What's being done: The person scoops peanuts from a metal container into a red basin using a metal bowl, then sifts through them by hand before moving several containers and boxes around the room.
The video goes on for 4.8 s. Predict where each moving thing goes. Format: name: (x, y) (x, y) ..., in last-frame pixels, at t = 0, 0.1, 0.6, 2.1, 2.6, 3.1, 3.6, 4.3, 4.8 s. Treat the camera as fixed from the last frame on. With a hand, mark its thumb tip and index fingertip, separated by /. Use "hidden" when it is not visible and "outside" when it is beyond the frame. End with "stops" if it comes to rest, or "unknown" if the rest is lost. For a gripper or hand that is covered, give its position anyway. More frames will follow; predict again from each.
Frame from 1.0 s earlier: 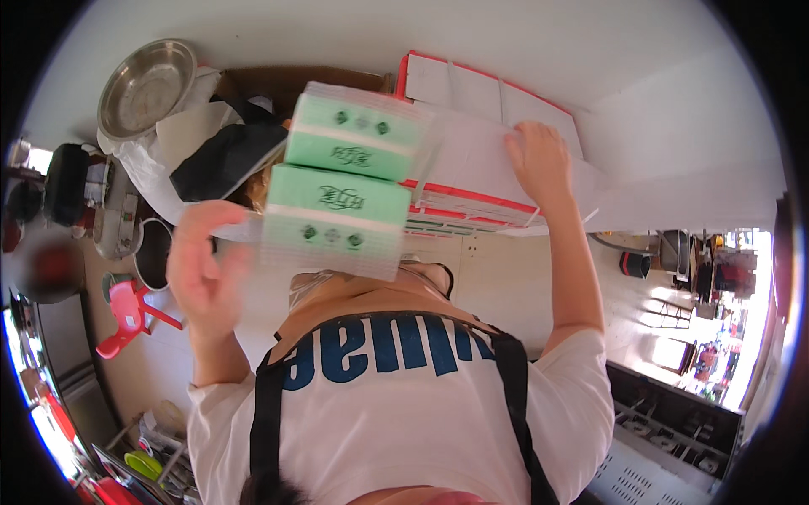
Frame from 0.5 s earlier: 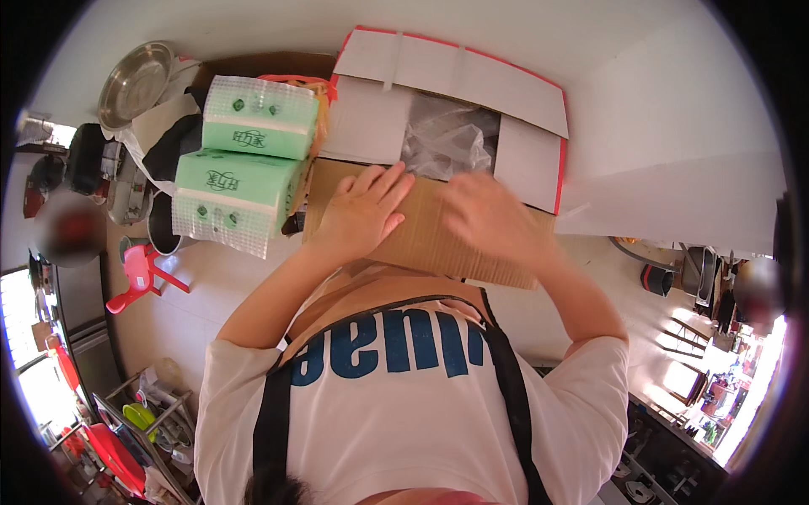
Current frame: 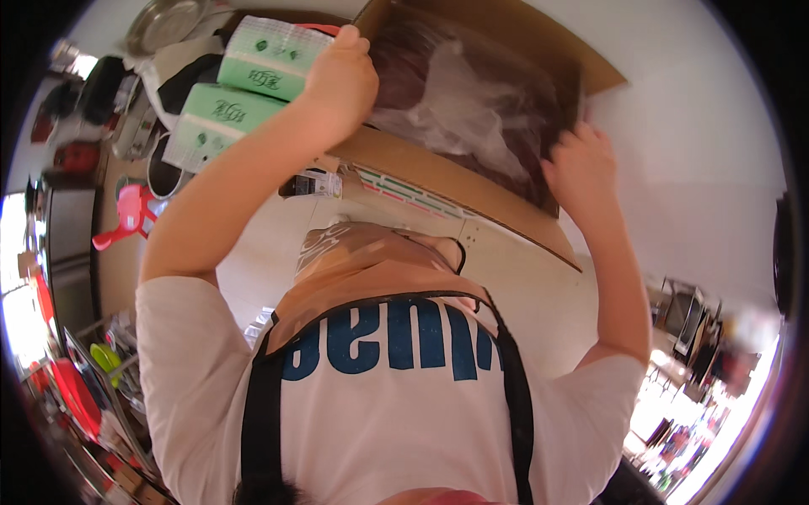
red plastic basin: hidden hidden hidden (35, 294) (35, 294) (35, 294) (35, 294) (36, 293) (30, 241)
white and red cardboard box: (468, 114) (449, 90) (377, 158) hidden hidden hidden hidden hidden (390, 164)
left hand: (367, 113)/(354, 90) (323, 100)/(315, 91) (328, 190)/(312, 159) (221, 360)/(229, 358) (170, 378)/(176, 378) (90, 310)/(93, 308) (49, 290)/(50, 289) (41, 300)/(44, 297) (44, 248)/(46, 244)
right hand: (553, 158)/(566, 163) (573, 149)/(589, 157) (399, 215)/(403, 177) (92, 317)/(89, 318) (83, 307)/(81, 303) (71, 263)/(69, 259) (64, 247)/(63, 239) (57, 251)/(58, 243) (73, 274)/(74, 269)

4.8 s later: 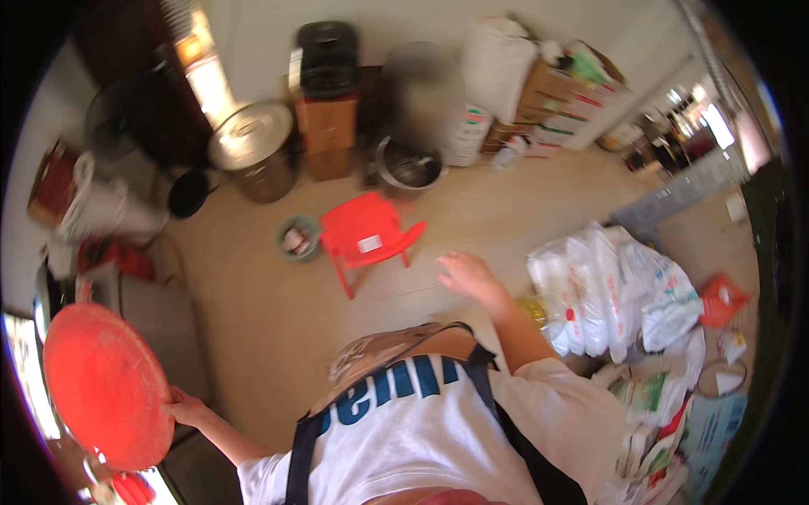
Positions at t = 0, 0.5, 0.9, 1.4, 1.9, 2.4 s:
red plastic basin: (109, 385) (476, 145) (591, 145) (622, 131) (630, 123) (626, 116)
left hand: (160, 399)/(160, 389) (415, 193)/(419, 196) (540, 157)/(539, 163) (587, 143)/(584, 148) (606, 143)/(606, 146) (611, 142)/(610, 142)
right hand: (445, 276)/(447, 263) (561, 279)/(564, 273) (597, 261)/(599, 262) (640, 202)/(643, 201) (615, 86)/(615, 84) (610, 101)/(611, 100)

